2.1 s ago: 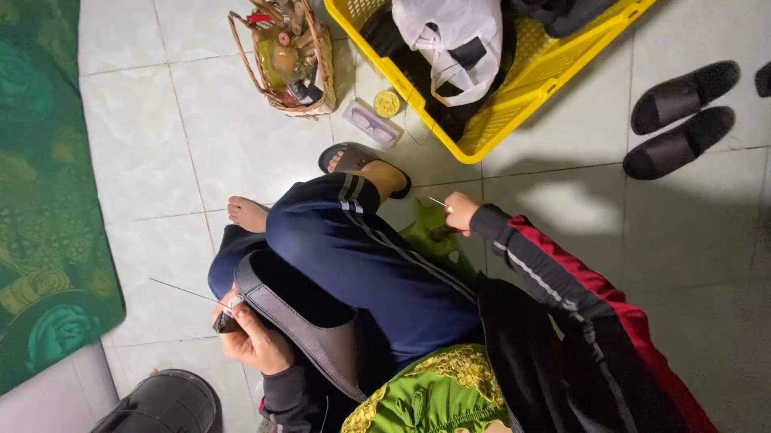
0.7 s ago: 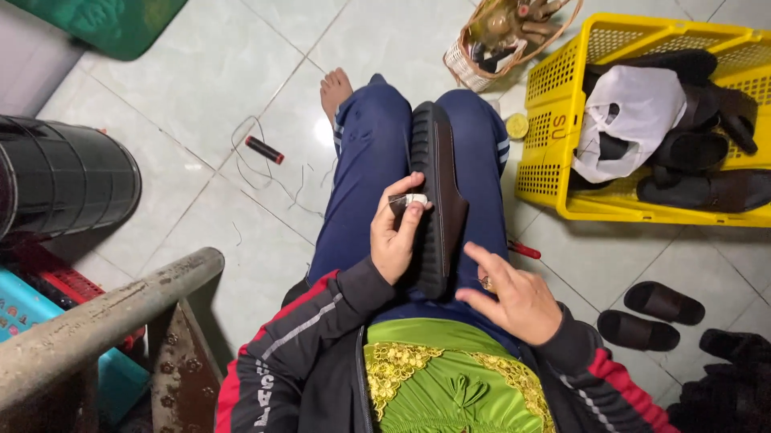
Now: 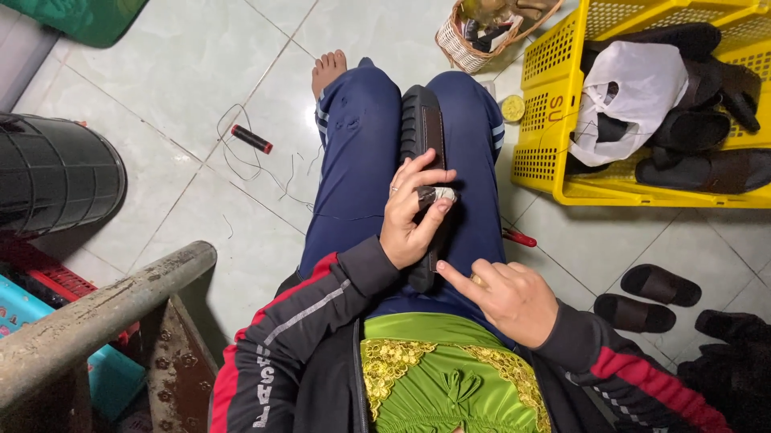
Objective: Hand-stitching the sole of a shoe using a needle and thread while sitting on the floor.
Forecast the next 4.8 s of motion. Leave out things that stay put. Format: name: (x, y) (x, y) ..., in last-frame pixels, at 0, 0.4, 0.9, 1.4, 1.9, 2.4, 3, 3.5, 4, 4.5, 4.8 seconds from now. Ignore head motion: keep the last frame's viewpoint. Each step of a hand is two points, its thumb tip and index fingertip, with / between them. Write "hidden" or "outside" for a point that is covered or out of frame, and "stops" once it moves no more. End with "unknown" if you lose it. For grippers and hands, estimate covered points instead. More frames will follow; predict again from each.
brown slide sandal with black sole: (423, 180) (424, 174) (421, 178) (418, 183) (411, 195) (420, 192) stops
wooden-handled stitching awl: (478, 281) (475, 280) (472, 279) (456, 278) (437, 277) (442, 271) hidden hidden hidden hidden hidden
left hand: (448, 202)/(454, 198) (442, 193)/(448, 196) (447, 193)/(453, 197) (445, 210)/(445, 214) (419, 319)/(399, 316) (370, 277)/(399, 259) (413, 290)/(412, 239) (343, 236)/(359, 214) (265, 227)/(231, 201) (381, 168)/(355, 164) (387, 158)/(374, 112)
right hand: (476, 283)/(442, 264) (472, 280)/(439, 261) (481, 273)/(443, 259) (438, 271)/(434, 258) (426, 296)/(419, 288) (434, 283)/(436, 251) (440, 276)/(431, 251) (759, 233)/outside (712, 216)/(740, 176) (497, 270)/(482, 244) (461, 277)/(441, 252)

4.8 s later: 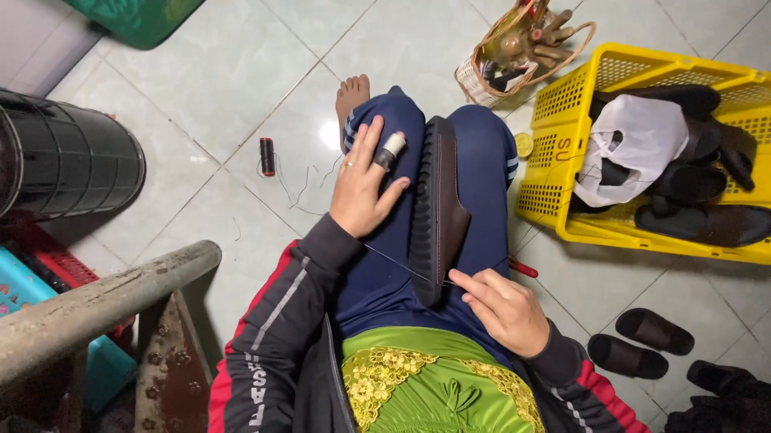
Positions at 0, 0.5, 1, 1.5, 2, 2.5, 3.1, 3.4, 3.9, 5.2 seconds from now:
brown slide sandal with black sole: (437, 210) (437, 210) (438, 206) (438, 206) (438, 203) (436, 224) (437, 230) (430, 228) stops
left hand: (407, 178)/(400, 135) (289, 205)/(305, 157) (439, 304)/(426, 219) (438, 302)/(429, 214) (445, 299)/(429, 215) (433, 331)/(426, 249) (416, 303)/(400, 295) (410, 331)/(424, 329) (417, 303)/(414, 282) (427, 315)/(425, 297)
right hand: (468, 295)/(451, 270) (468, 297)/(458, 273) (467, 293)/(444, 267) (472, 290)/(442, 268) (458, 291)/(437, 266) (443, 319)/(437, 294) (447, 319)/(445, 299) (447, 317)/(444, 294) (443, 316)/(444, 293) (474, 320)/(471, 305)

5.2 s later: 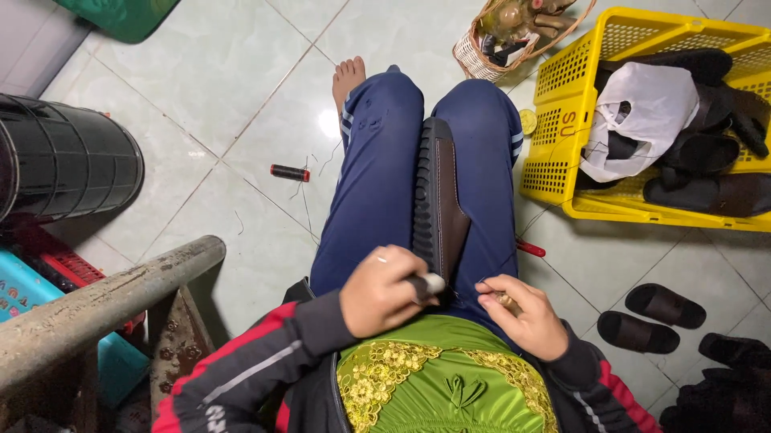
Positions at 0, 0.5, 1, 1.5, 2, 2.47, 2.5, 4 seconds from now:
brown slide sandal with black sole: (438, 207) (442, 205) (443, 208) (444, 208) (444, 209) (446, 209) (446, 208) (435, 239)
wooden-handled stitching awl: (506, 301) (486, 295) (492, 296) (472, 304) (482, 307) (490, 310) (490, 311) (497, 279)
left hand: (437, 299)/(434, 281) (455, 291)/(444, 286) (454, 303)/(437, 298) (440, 308)/(428, 304) (439, 297)/(435, 297) (439, 299)/(440, 296) (439, 301)/(442, 295) (284, 203)/(289, 194)
right hand: (485, 302)/(482, 288) (466, 299)/(464, 297) (482, 300)/(475, 280) (478, 309)/(465, 299) (509, 319)/(498, 305) (482, 313)/(478, 315) (483, 318)/(481, 323) (496, 261)/(495, 224)

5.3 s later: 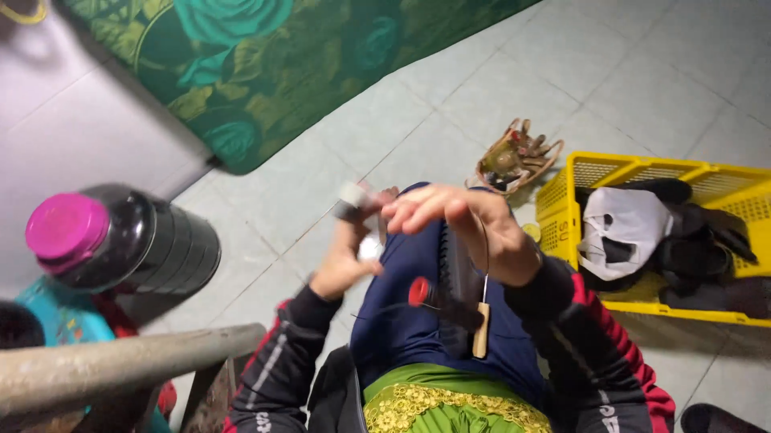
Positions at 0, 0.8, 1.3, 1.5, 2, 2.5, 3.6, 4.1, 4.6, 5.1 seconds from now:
red spool of black thread: (443, 304) (388, 227) (341, 225) (373, 236) (448, 245) (457, 252) (545, 240) (583, 251) (460, 277) (659, 265)
left hand: (392, 273)/(386, 198) (353, 229)/(358, 216) (308, 228)/(300, 215) (334, 240)/(327, 225) (419, 261)/(399, 217) (399, 254)/(389, 223) (191, 204)/(170, 205) (177, 235)/(182, 237) (441, 285)/(450, 287) (103, 225)/(139, 206)
right hand: (458, 204)/(404, 232) (502, 324)/(457, 327) (420, 327)/(385, 297) (451, 262)/(440, 224) (465, 271)/(474, 237) (475, 273)/(482, 243) (574, 251)/(558, 232) (635, 266)/(627, 247) (510, 282)/(490, 259) (731, 279)/(695, 267)

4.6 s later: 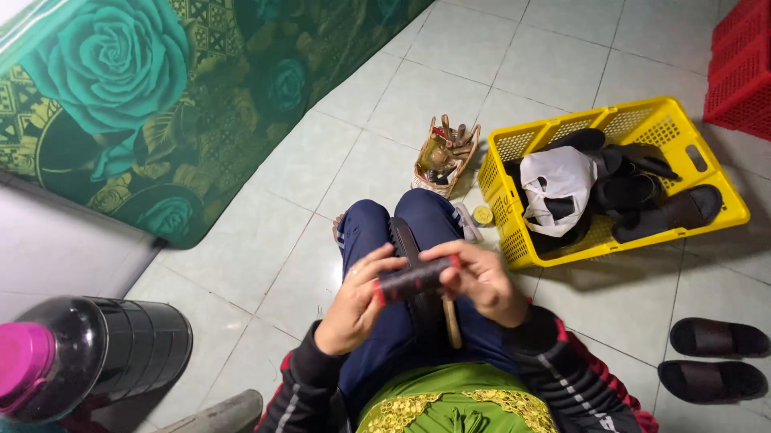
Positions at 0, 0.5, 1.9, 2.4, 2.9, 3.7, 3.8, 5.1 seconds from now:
red spool of black thread: (417, 279) (587, 209) (524, 237) (461, 294) (486, 292) (476, 248) (453, 254) (608, 238)
left hand: (384, 294)/(397, 293) (33, 348)/(71, 315) (157, 272)/(141, 278) (323, 294)/(285, 234) (215, 339)/(244, 335) (316, 286)/(277, 229) (386, 310)/(358, 238) unknown
right hand: (442, 271)/(425, 255) (629, 204)/(601, 204) (551, 250)/(547, 224) (508, 300)/(497, 273) (523, 286)/(505, 264) (509, 259)/(501, 238) (487, 267)/(477, 247) (672, 235)/(645, 226)

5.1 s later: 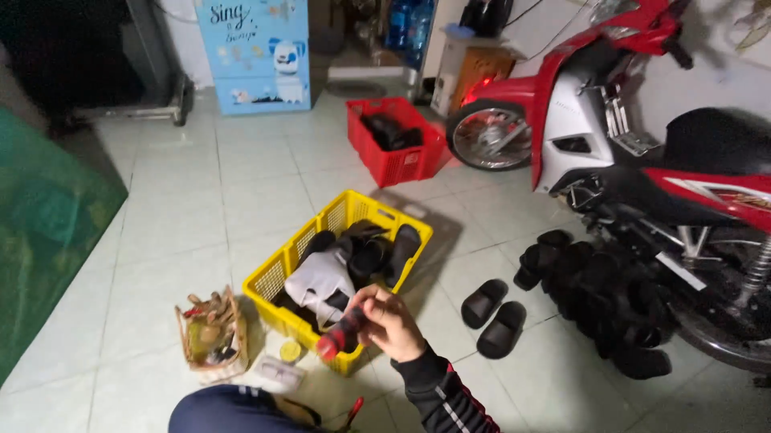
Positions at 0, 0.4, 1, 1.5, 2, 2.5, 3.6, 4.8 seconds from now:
red spool of black thread: (342, 333) (308, 363) outside (289, 382) (310, 344) outside (272, 407) outside
right hand: (369, 304)/(356, 306) (324, 333)/(319, 330) outside (303, 363)/(296, 355) (321, 326)/(322, 330) outside (300, 393)/(293, 376) outside

